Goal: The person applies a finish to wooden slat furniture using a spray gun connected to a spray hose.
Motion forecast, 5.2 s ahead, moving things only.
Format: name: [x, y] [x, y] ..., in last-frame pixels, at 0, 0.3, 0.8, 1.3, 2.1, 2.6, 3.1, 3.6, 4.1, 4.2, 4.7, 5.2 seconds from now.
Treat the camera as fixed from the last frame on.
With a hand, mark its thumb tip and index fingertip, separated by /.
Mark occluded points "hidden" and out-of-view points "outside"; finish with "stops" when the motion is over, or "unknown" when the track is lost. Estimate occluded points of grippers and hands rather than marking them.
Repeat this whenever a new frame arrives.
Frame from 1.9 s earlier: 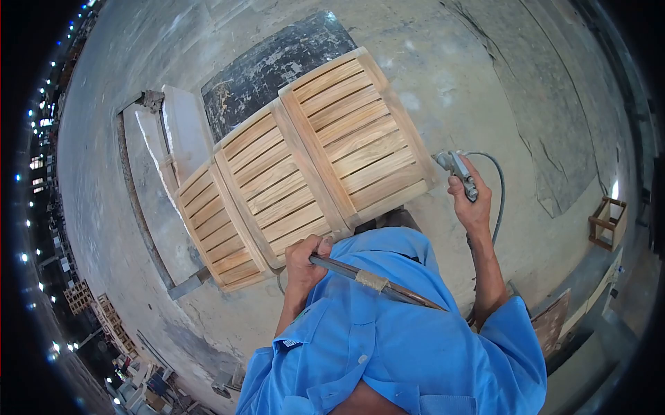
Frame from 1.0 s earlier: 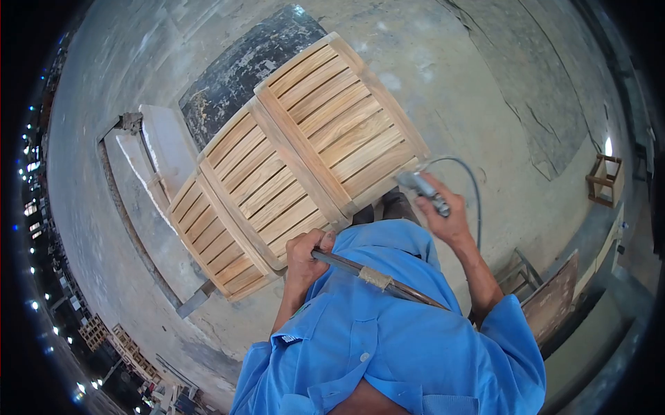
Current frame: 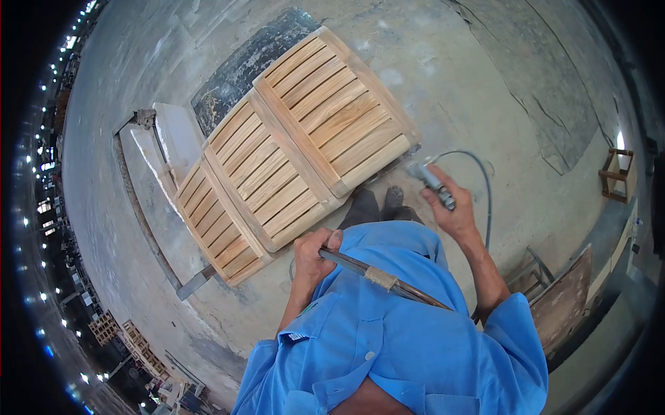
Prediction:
metal spray gun: [431, 181] [395, 220] [469, 201] [427, 228] [406, 226] [385, 195] [355, 214] [295, 92] [264, 95] [252, 69] [328, 73] [244, 132]
gray spray hose: [381, 278] [394, 284] [411, 287] [416, 296] [413, 293] [403, 282] [392, 271] [342, 254] [306, 242] [302, 244] [332, 235] [370, 264]
left hand: [341, 231]/[332, 244] [356, 240]/[346, 252] [375, 242]/[363, 253] [382, 248]/[368, 259] [368, 253]/[361, 263] [349, 249]/[344, 261] [337, 239]/[333, 251] [295, 226]/[293, 238] [268, 215]/[268, 227] [264, 214]/[265, 227] [290, 215]/[289, 223] [316, 269]/[319, 271]
right hand: [421, 192]/[429, 166] [396, 237]/[394, 209] [457, 213]/[467, 188] [421, 247]/[423, 220] [404, 242]/[400, 214] [388, 208]/[378, 178] [362, 226]/[349, 200] [301, 109]/[287, 81] [267, 108]/[258, 87] [253, 84]/[250, 61] [322, 88]/[326, 67] [246, 144]/[236, 130]

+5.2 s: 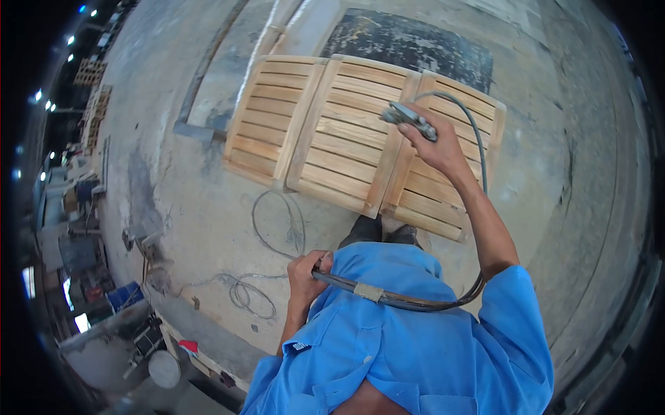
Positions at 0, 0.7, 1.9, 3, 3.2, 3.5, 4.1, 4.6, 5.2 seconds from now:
metal spray gun: [409, 117] [426, 174] [348, 207] [576, 306] [590, 285] [617, 217] [592, 82] [535, 29] [495, 16]
gray spray hose: [368, 293] [373, 311] [347, 313] [477, 318] [505, 303] [540, 249] [565, 178] [557, 170] [568, 127]
left hand: [328, 254]/[327, 257] [303, 319]/[309, 288] [156, 403]/[149, 393] [414, 269]/[408, 264] [441, 259]/[431, 257] [470, 241]/[463, 248] [517, 231]/[515, 235] [530, 236]/[532, 237] [555, 189]/[554, 198]
right hand: [402, 127]/[405, 106] [419, 189]/[422, 161] [347, 226]/[344, 197] [580, 319]/[571, 299] [597, 294]/[586, 279] [624, 223]/[613, 212] [600, 83]/[582, 79] [543, 31]/[527, 29] [502, 19]/[487, 19]

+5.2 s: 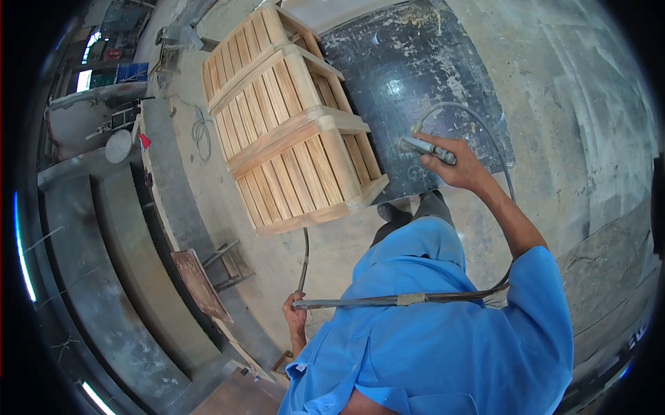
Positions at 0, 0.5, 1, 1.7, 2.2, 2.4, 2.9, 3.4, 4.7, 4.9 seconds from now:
metal spray gun: [425, 147] [421, 158] [392, 107] [363, 42] [367, 76] [342, 34] outside [315, 21] [333, 280] [299, 283]
gray spray hose: [410, 299] [434, 296] [433, 282] [425, 272] [432, 272] [424, 269] [416, 233] [446, 245] [415, 343] [404, 341]
left hand: [297, 292]/[302, 296] [305, 290]/[309, 293] [313, 300]/[318, 301] [315, 305]/[320, 304] [311, 298]/[316, 298] [308, 302]/[312, 300] [312, 304]/[315, 302] [315, 297]/[318, 296] [319, 331]/[317, 329] [314, 333]/[313, 331]
right hand: [419, 162]/[414, 139] [418, 173]/[410, 154] [388, 118]/[382, 104] [356, 49]/[358, 38] [362, 85]/[359, 75] [338, 42]/[338, 31] outside [308, 29]/[312, 19] [332, 291]/[331, 268] [300, 294]/[296, 271]

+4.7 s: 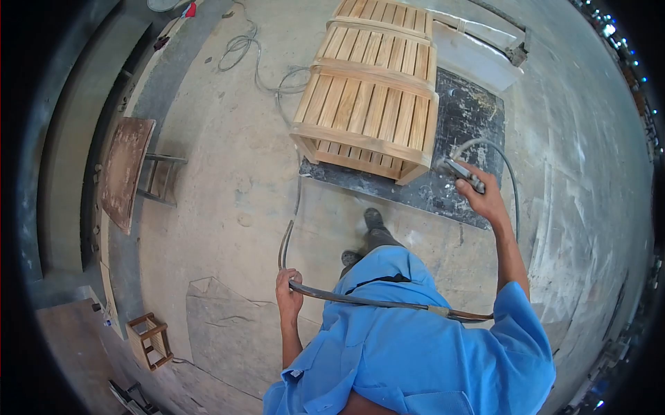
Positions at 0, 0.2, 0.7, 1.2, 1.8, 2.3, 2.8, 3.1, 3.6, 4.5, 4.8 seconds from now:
metal spray gun: [460, 172] [435, 154] [423, 115] [427, 159] [440, 176] [500, 260] [432, 313] [426, 320] [417, 346] [337, 192] [315, 175]
gray spray hose: [437, 311] [425, 307] [412, 275] [387, 308] [360, 343] [389, 356] [347, 248] [345, 253] [348, 272] [250, 202] [235, 170]
wooden slat stool: [366, 116] [366, 116] [366, 116] [366, 116] [366, 116] [366, 116] [368, 115] [361, 126] [329, 156] [120, 129] [105, 128]
left hand: [297, 277]/[296, 274] [288, 278]/[286, 275] [276, 243]/[275, 242] [310, 192]/[310, 193] [347, 254]/[360, 237] [345, 144]/[354, 146] [339, 129]/[354, 137] [330, 136]/[344, 146] [313, 117]/[321, 123] [75, 142]/[83, 133] [64, 152]/[67, 155]
right hand: [457, 181]/[457, 164] [431, 164]/[435, 144] [416, 123]/[423, 108] [415, 167]/[429, 154] [428, 191]/[445, 163] [487, 272]/[515, 243] [412, 310]/[445, 305] [406, 316]/[439, 311] [407, 345]/[427, 336] [325, 199]/[337, 192] [301, 175]/[307, 181]

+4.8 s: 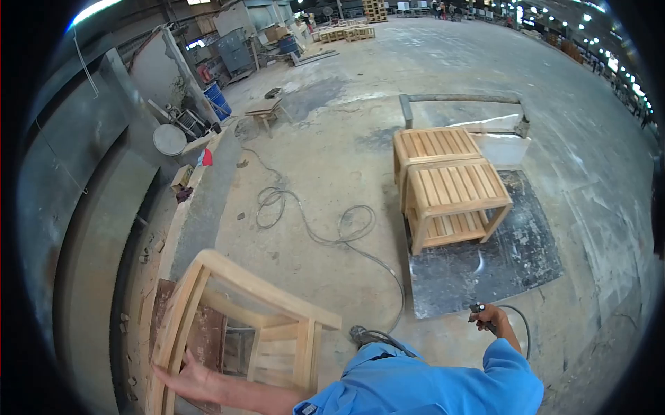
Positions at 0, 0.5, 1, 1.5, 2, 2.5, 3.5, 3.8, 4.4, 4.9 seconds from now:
metal spray gun: [480, 310] [408, 271] [378, 299] [339, 297] [298, 244] [154, 219] [138, 322] [165, 324] [157, 324] [151, 317]
gray spray hose: [390, 338] [346, 323] [317, 316] [303, 331] [301, 341] [196, 334] [159, 339] [186, 343] [193, 349] [184, 355]
wooden slat stool: [237, 337] [189, 329] [122, 317] [142, 327] [143, 320] [134, 325] [131, 324] [139, 335] [135, 344] [131, 343]
left hand: [149, 364]/[148, 360] [144, 358]/[131, 372] [96, 330]/[101, 330] [133, 356]/[140, 355] [129, 351]/[137, 351] [133, 349]/[142, 348] [130, 353]/[124, 351] [132, 349]/[126, 350] [126, 347]/[120, 346] [121, 345]/[117, 346]
right hand: [468, 316]/[471, 318] [401, 276]/[405, 278] [368, 304]/[372, 308] [330, 303]/[336, 303] [291, 253]/[294, 244] [154, 230]/[146, 214] [142, 331]/[132, 320] [168, 331]/[161, 322] [156, 331]/[154, 323] [145, 319]/[145, 313]

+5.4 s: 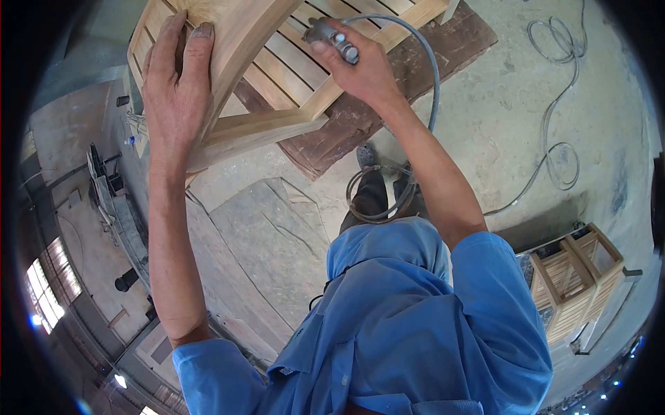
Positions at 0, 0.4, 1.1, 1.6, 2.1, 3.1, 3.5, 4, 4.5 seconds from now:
metal spray gun: [330, 38] [390, 1] [359, 26] [349, 45] [393, 117] [384, 137] [383, 146] [354, 124] [419, 146]
gray spray hose: [395, 211] [405, 195] [406, 211] [409, 224] [436, 261] [440, 277] [440, 277] [434, 278] [463, 288]
wooden slat stool: [265, 57] [277, 41] [268, 34] [270, 45] [313, 46] [306, 48] [301, 51] [302, 38] [314, 31]
left hand: [204, 31]/[181, 17] [205, 29]/[184, 16] [205, 31]/[182, 18] [210, 32]/[188, 13] [217, 44]/[187, 23] [226, 46]/[194, 25] [225, 45]/[195, 23] [227, 45]/[194, 26] [230, 42]/[200, 18]
right hand: [313, 48]/[323, 23] [377, 0]/outside [341, 35]/[351, 14] [332, 58]/[336, 30] [377, 135]/[371, 96] [373, 159]/[368, 114] [371, 170]/[363, 126] [340, 152]/[334, 97] [401, 162]/[399, 110]

